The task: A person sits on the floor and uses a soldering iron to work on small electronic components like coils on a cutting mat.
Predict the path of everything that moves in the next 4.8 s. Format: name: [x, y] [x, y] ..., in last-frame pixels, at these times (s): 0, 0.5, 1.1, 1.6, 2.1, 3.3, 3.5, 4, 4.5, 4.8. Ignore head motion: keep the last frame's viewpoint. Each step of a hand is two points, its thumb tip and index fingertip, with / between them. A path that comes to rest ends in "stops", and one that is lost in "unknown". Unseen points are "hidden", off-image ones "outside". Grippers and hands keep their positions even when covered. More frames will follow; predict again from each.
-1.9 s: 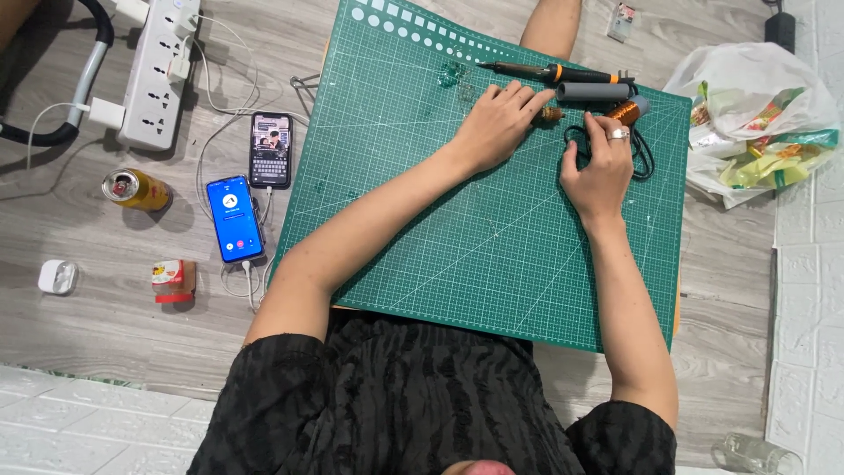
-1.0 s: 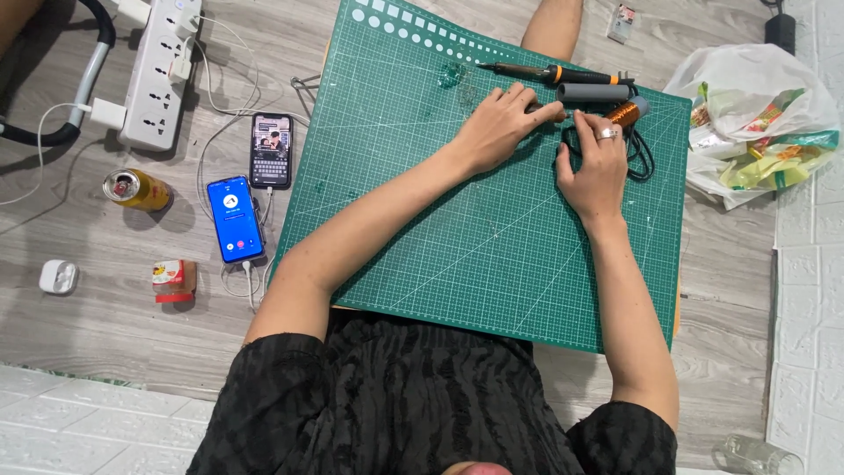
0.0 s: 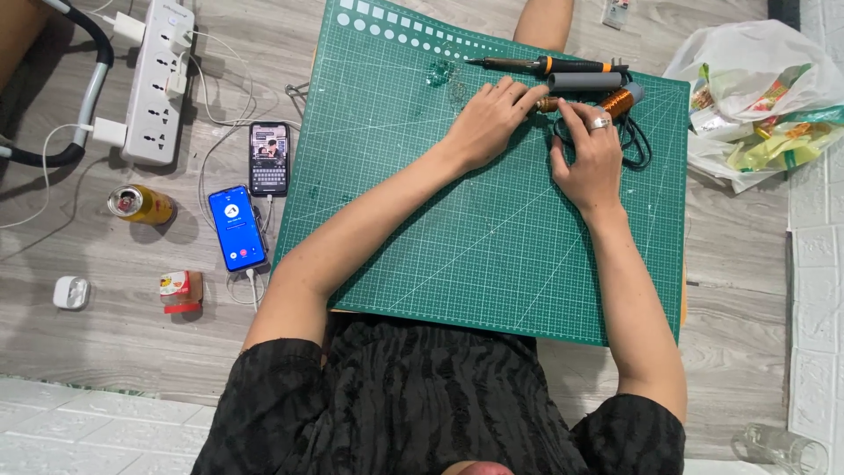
copper-wound motor armature: [534, 103] [536, 102] [530, 90] [530, 90] [526, 82] [525, 106] [524, 107] [458, 100] stops
blue-screen smartphone: [236, 228] [236, 228] [236, 228] [236, 228] [236, 228] [236, 228] [236, 228] [236, 228] [219, 225] [179, 195]
grey spool of copper wire: [620, 100] [620, 100] [620, 100] [620, 100] [620, 100] [620, 100] [620, 100] [590, 115] [581, 121] [583, 124]
left hand: [523, 112]/[543, 83] [516, 112]/[537, 95] [513, 105]/[537, 82] [512, 102]/[536, 83] [507, 97]/[526, 74] [503, 118]/[527, 97] [516, 116]/[534, 101] [178, 178]/[153, 171] [255, 247]/[179, 229] [221, 224]/[160, 207]
right hand: [559, 140]/[561, 100] [558, 139]/[562, 99] [569, 134]/[576, 103] [581, 130]/[604, 95] [571, 126]/[573, 121] [553, 134]/[559, 132] [547, 138]/[555, 114] [551, 145]/[549, 123] [570, 155]/[570, 130] [572, 156]/[571, 132]

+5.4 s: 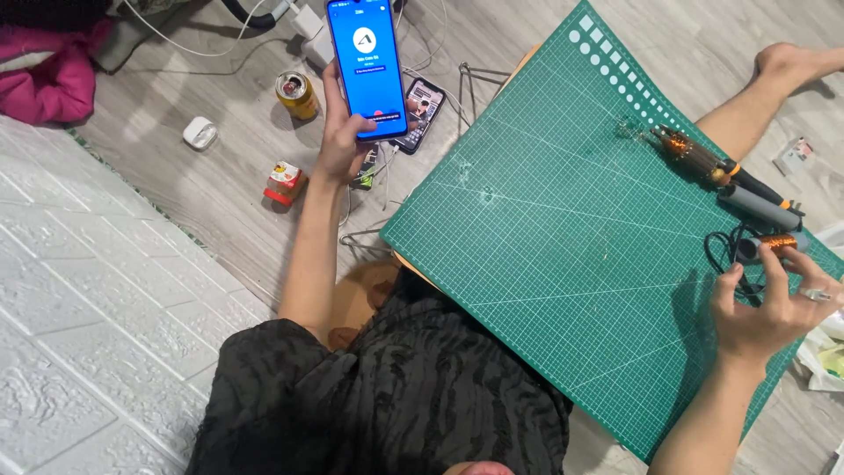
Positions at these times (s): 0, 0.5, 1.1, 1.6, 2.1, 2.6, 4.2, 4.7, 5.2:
blue-screen smartphone: [368, 69] [381, 70] [377, 67] [378, 68] [388, 13] outside hidden hidden outside
green cutting mat: [607, 237] [607, 237] [607, 237] [607, 237] [607, 237] [607, 237] [604, 217] [586, 202] [586, 202]
grey spool of copper wire: [773, 245] [773, 244] [780, 244] [782, 243] [796, 248] stops
left hand: [371, 136]/[348, 50] [383, 135]/[354, 47] [375, 151]/[358, 44] [406, 146]/[359, 43] [377, 34]/outside outside unknown
right hand: [742, 266]/[759, 247] [738, 268]/[754, 247] [736, 266]/[754, 245] [739, 266]/[756, 245] outside/[830, 332] [751, 348]/[735, 348] [819, 312]/[790, 318] outside outside

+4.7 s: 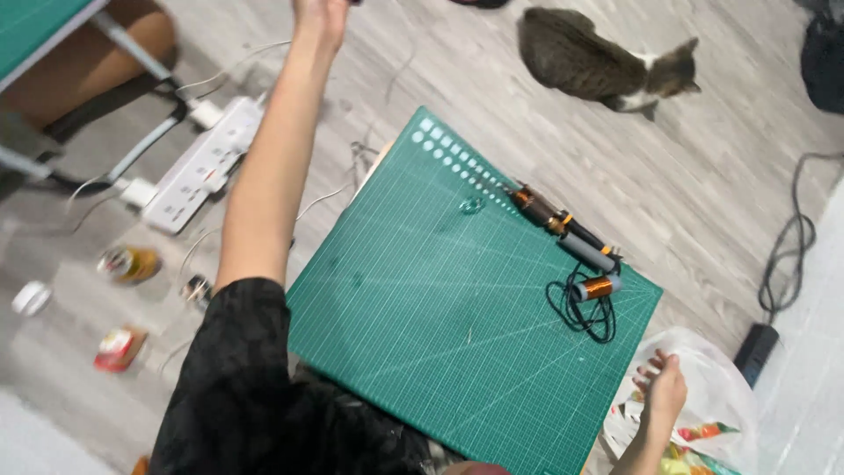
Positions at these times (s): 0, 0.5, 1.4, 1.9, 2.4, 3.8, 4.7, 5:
green cutting mat: [468, 303] [468, 303] [468, 303] [468, 303] [468, 303] [513, 275] [484, 297] [475, 302]
right hand: [678, 358]/[656, 352] [585, 135]/[597, 100] unknown

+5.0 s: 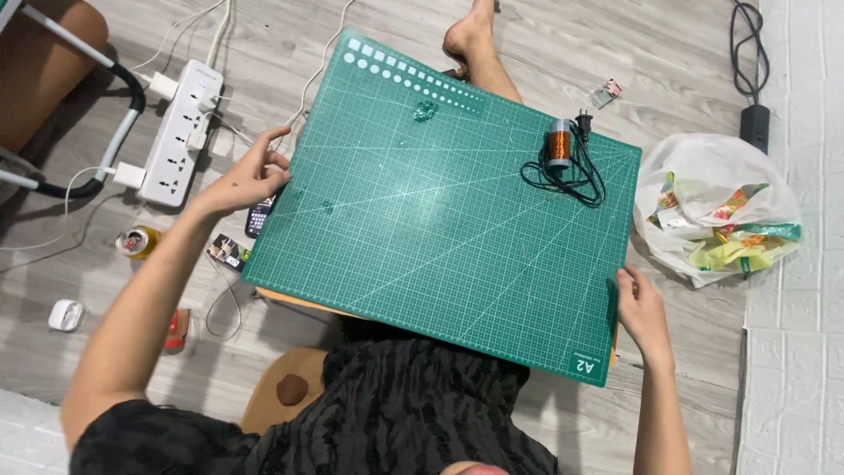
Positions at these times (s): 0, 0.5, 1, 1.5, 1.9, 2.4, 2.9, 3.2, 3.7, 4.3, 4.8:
black and orange soldering iron: [575, 125] [575, 125] [575, 125] [575, 125] [530, 115] [575, 92] [618, 136] [561, 212] [563, 204] stops
copper-wound motor armature: [455, 74] [455, 74] [453, 82] [446, 84] [447, 77] [450, 30] [424, 87] [425, 169] [431, 209] [430, 204] [436, 204]
green cutting mat: [448, 211] [443, 228] [432, 233] [428, 202] [442, 216] [442, 216] [442, 216] [442, 216] [442, 216] [466, 238] [463, 238]
left hand: [286, 175]/[290, 128] [278, 186]/[293, 160] [426, 99]/[443, 86] [421, 121]/[428, 115] [426, 99]/[451, 80] [459, 15]/[451, 34] [435, 45]/[448, 61] [437, 144]/[444, 151] [440, 190]/[447, 188] [435, 184]/[445, 182] [443, 188]/[452, 192]
right hand: [618, 269]/[622, 267] [598, 268]/[608, 286] [577, 275]/[603, 286] [578, 229]/[603, 230] [526, 104]/[541, 100] [575, 87]/[571, 90] [688, 184]/[672, 151] [622, 246]/[610, 216] [655, 233]/[665, 235] [625, 263]/[645, 242] [628, 270]/[653, 253]

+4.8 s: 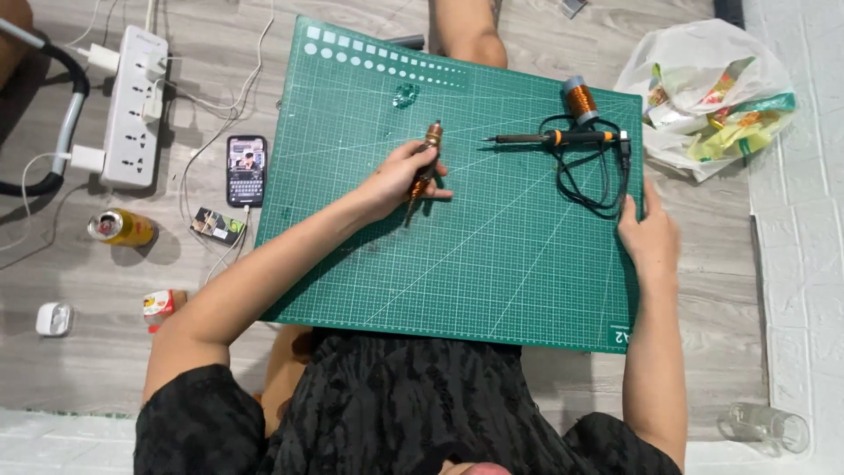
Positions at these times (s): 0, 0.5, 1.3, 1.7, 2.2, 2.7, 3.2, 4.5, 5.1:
copper-wound motor armature: [426, 166] [427, 151] [427, 152] [414, 160] [452, 197] [418, 139] [315, 50] [461, 197] [466, 170]
left hand: [430, 148]/[439, 151] [420, 133]/[426, 135] [422, 133]/[423, 138] [424, 139]/[421, 141] [475, 233]/[464, 201] [438, 167]/[433, 147] [346, 81]/[334, 57] [450, 205]/[458, 191] [573, 168]/[584, 148]
right hand: [626, 203]/[649, 181] [447, 220]/[454, 229] [455, 216]/[471, 188] [514, 184]/[526, 158] [472, 209]/[490, 187] [537, 175]/[530, 161] [678, 193]/[681, 174] [776, 105]/[778, 108] [602, 134]/[598, 135]

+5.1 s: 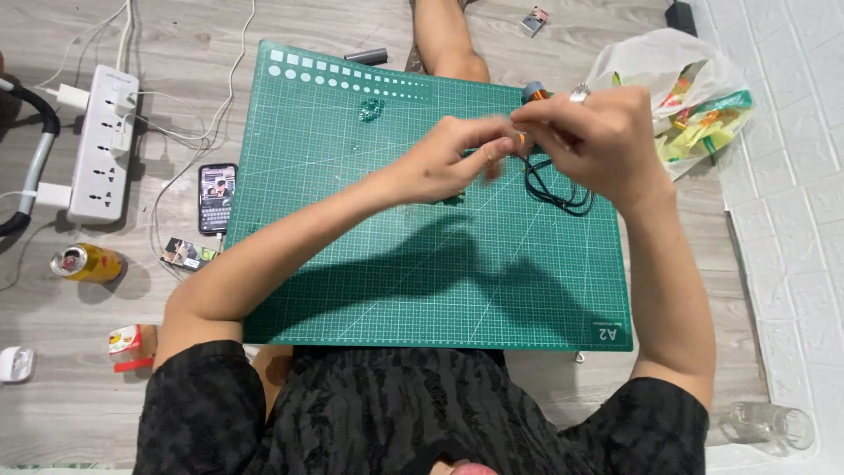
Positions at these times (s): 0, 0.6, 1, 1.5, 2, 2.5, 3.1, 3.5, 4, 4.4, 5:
black and orange soldering iron: [512, 140] [512, 140] [520, 128] [503, 109] [452, 118] [456, 125] [457, 123] [462, 102] [407, 96] [411, 86] [408, 68]
copper-wound motor armature: [427, 174] [426, 141] [428, 132] [438, 162] [446, 163] stops
left hand: [507, 150]/[517, 131] [360, 120]/[354, 94] [414, 142]/[413, 124] [421, 168]/[427, 146] [432, 150]/[435, 131] [454, 126]/[466, 101] [470, 132]/[477, 115] [473, 107]/[479, 97] [443, 118]/[443, 105] [438, 92]/[442, 82] [435, 59]/[441, 48]
right hand: [531, 117]/[525, 117] [730, 129]/[724, 113] [571, 148]/[572, 150] [539, 133]/[538, 134] [503, 120]/[502, 123] [536, 94]/[533, 99] [525, 133]/[534, 157] [515, 128]/[514, 141] [547, 115]/[549, 110] [580, 133]/[580, 129] [585, 205]/[577, 206]

